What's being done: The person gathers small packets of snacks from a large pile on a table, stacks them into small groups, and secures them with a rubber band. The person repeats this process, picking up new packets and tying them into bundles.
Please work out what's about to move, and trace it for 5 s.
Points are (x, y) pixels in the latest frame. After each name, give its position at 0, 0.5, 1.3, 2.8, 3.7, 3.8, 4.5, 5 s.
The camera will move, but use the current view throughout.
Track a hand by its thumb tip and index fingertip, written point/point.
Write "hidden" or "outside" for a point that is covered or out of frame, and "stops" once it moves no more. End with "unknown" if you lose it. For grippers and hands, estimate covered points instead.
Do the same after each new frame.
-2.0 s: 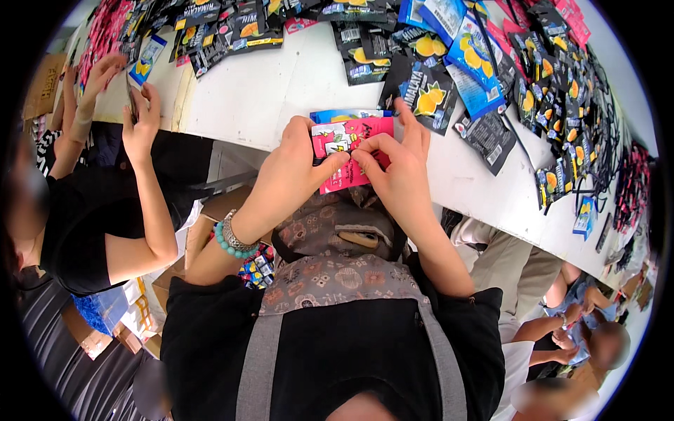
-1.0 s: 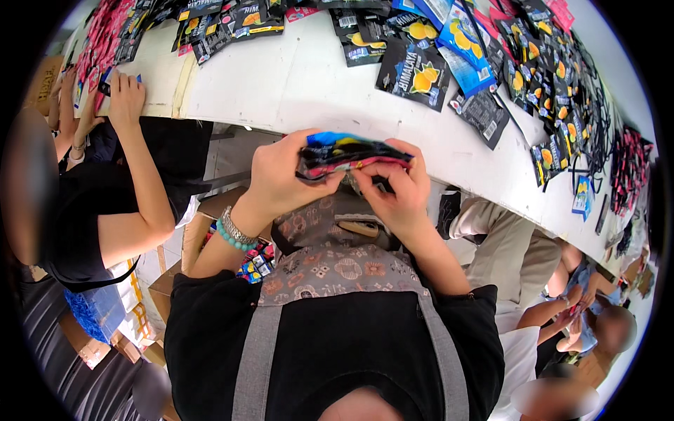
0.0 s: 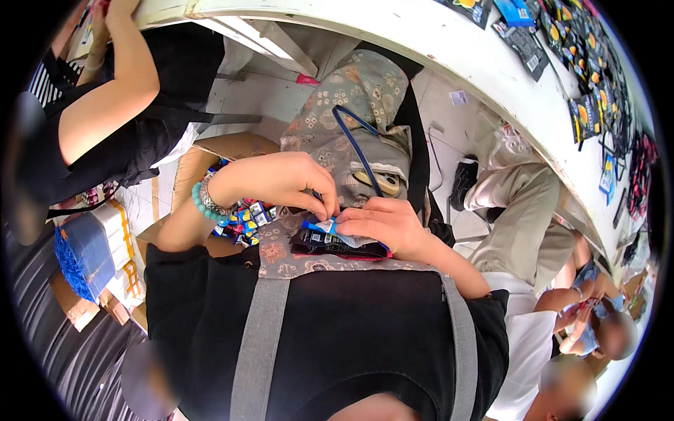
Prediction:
stack of snack packets with pink front: (339, 240) (342, 240) (341, 235) (317, 196) (329, 197) (327, 197) (402, 18) (432, 23)
navy tying ribbon: (356, 145) (356, 145) (362, 132) hidden (332, 176) (331, 175) (400, 17) (432, 22)
left hand: (321, 218)/(325, 212) (322, 227)/(330, 223) (338, 218)/(341, 212) (328, 190)/(316, 181) (343, 231)/(329, 207) (342, 232)/(327, 208) (360, 0)/(356, 22) (406, 11)/(380, 28)
right hand: (358, 237)/(343, 224) (395, 243)/(390, 227) (369, 209)/(369, 200) (352, 196)/(358, 193) (325, 188)/(322, 182) (325, 187)/(322, 182) (433, 41)/(421, 47) (442, 25)/(437, 38)

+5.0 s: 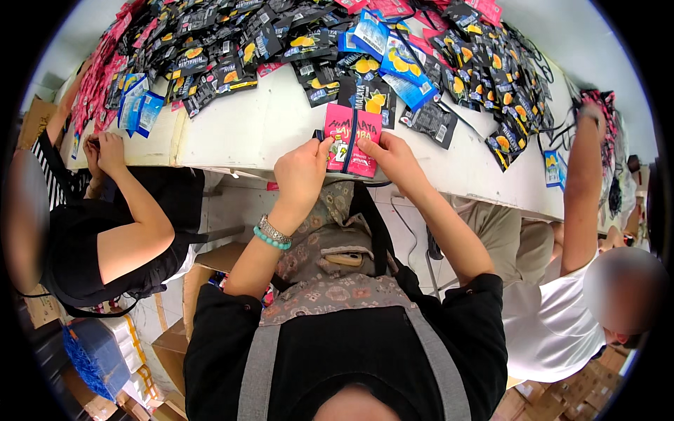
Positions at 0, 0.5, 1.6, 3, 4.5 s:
stack of snack packets with pink front: (352, 140) (345, 140) (334, 152) (343, 149) (331, 130)
navy tying ribbon: (352, 139) (340, 140) (327, 116) (342, 152) (336, 120)
left hand: (330, 140)/(316, 160) (328, 131)/(322, 130) (336, 120)/(340, 128) (325, 155)/(321, 153) (312, 145)/(305, 139)
right hand: (359, 140)/(360, 147) (345, 138)/(356, 143) (349, 143)/(351, 140) (361, 112)/(353, 111) (339, 146)/(338, 132)

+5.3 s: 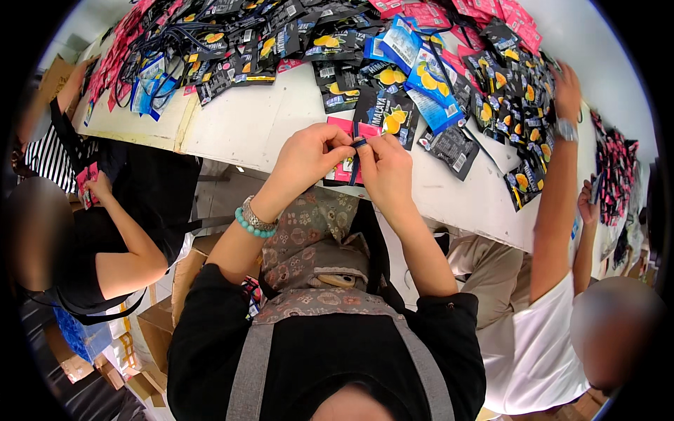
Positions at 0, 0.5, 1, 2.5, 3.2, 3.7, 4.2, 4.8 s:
stack of snack packets with pink front: (352, 153) (349, 158) (354, 161) (360, 170) (357, 176) (360, 160) (357, 175) (357, 177)
navy tying ribbon: (357, 145) (359, 148) (362, 160) (366, 166) (363, 167) (357, 176) (357, 168) (355, 169)
left hand: (348, 154)/(344, 146) (354, 156)/(351, 150) (354, 160)/(357, 156) (358, 161)/(366, 155) (356, 167)/(352, 154) (353, 163)/(352, 156) (347, 165)/(348, 161) (334, 160)/(333, 156)
right hand: (362, 144)/(366, 150) (365, 147)/(368, 150) (376, 153)/(375, 127) (366, 175)/(370, 174) (367, 167)/(371, 161) (366, 171)/(369, 168) (369, 169)/(371, 168) (378, 169)/(378, 176)

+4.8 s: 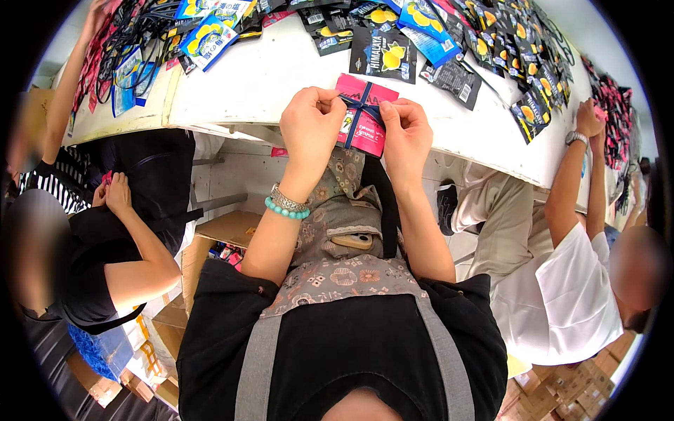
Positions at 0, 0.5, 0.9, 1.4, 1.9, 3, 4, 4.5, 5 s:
stack of snack packets with pink front: (362, 116) (355, 118) (352, 144) (349, 134) (358, 134) (346, 201) (357, 155) (360, 177) (361, 170)
navy tying ribbon: (359, 108) (361, 119) (355, 143) (352, 136) (361, 136) (343, 205) (365, 157) (362, 179) (360, 174)
left hand: (336, 101)/(334, 98) (360, 110)/(339, 95) (366, 152)/(344, 121) (367, 141)/(346, 114) (372, 148)/(352, 118) (332, 172)/(335, 179) (351, 182)/(337, 152) (343, 180)/(327, 155) (329, 151)/(339, 141)
right hand: (384, 105)/(385, 113) (381, 111)/(381, 109) (373, 145)/(376, 135) (378, 134)/(378, 124) (386, 142)/(394, 128) (355, 182)/(359, 184) (405, 143)/(388, 135) (385, 172)/(376, 160) (389, 164)/(373, 157)

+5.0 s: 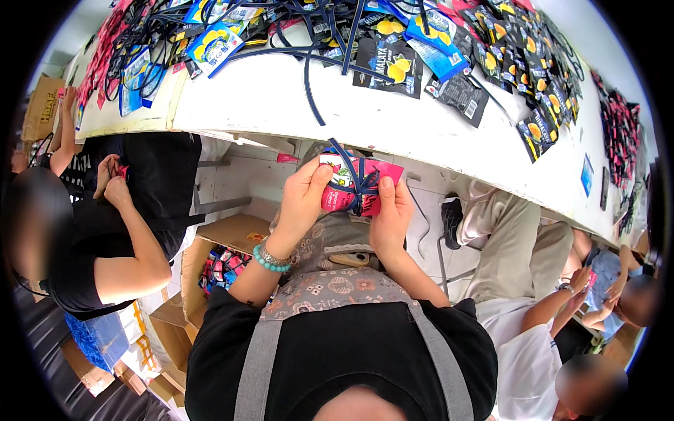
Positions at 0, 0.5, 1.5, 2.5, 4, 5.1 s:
heap of navy ribbons: (324, 23) (324, 23) outside outside stops
blue lemon snack packet: hidden hidden hidden (211, 35) (307, 62) (326, 92)
black Himalaya lemon packet: hidden hidden hidden (439, 18) (337, 73) (311, 68)
black Himalaya packet with barcode back: (458, 98) (458, 98) (458, 98) (458, 98) (458, 98) (463, 54)
left hand: (328, 166)/(339, 155) (327, 166)/(324, 154) (353, 52)/outside (220, 51)/(198, 41) (335, 80)/(329, 63) (302, 79)/(299, 54)
right hand: (388, 181)/(373, 172) (375, 176)/(362, 171) (380, 71)/(398, 25) (461, 16)/(451, 14) (396, 77)/(399, 67) (464, 59)/(453, 66)

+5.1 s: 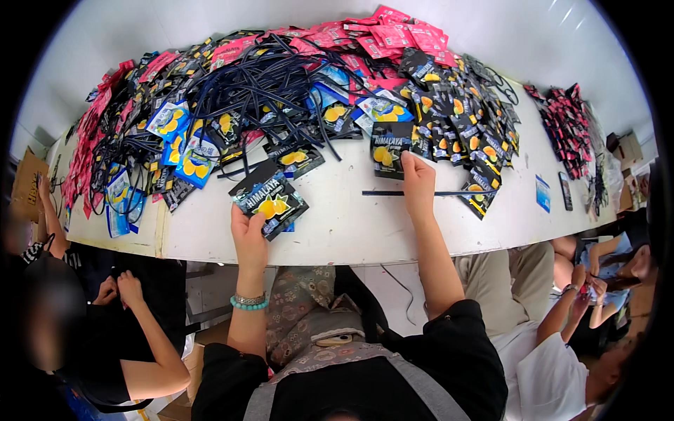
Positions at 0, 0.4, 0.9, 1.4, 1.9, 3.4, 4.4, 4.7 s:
blue lemon snack packet: (284, 223) (285, 225) (289, 225) (260, 193) (269, 220) (283, 191) (304, 203) (310, 206)
black Himalaya lemon packet: (269, 199) (267, 201) (272, 200) (291, 228) (196, 255) (285, 231) hidden hidden
black and orange snack packet: hidden hidden (472, 145) (277, 215) (220, 268) (288, 224) (284, 169) (287, 213)
pink snack packet: hidden hidden hidden hidden hidden (337, 194) (296, 202) (300, 225)
left hand: (263, 211)/(256, 187) (264, 211)/(254, 192) (264, 206)/(257, 188) (282, 243)/(274, 220) (197, 266)/(209, 248) (266, 217)/(248, 185) (298, 213)/(280, 172) (297, 235)/(266, 182)
right hand: (396, 154)/(389, 163) (404, 159)/(401, 151) (458, 154)/(461, 152) (289, 263)/(286, 256) (287, 247)/(280, 233) (325, 178)/(310, 157) (291, 185)/(292, 165) (312, 221)/(314, 198)

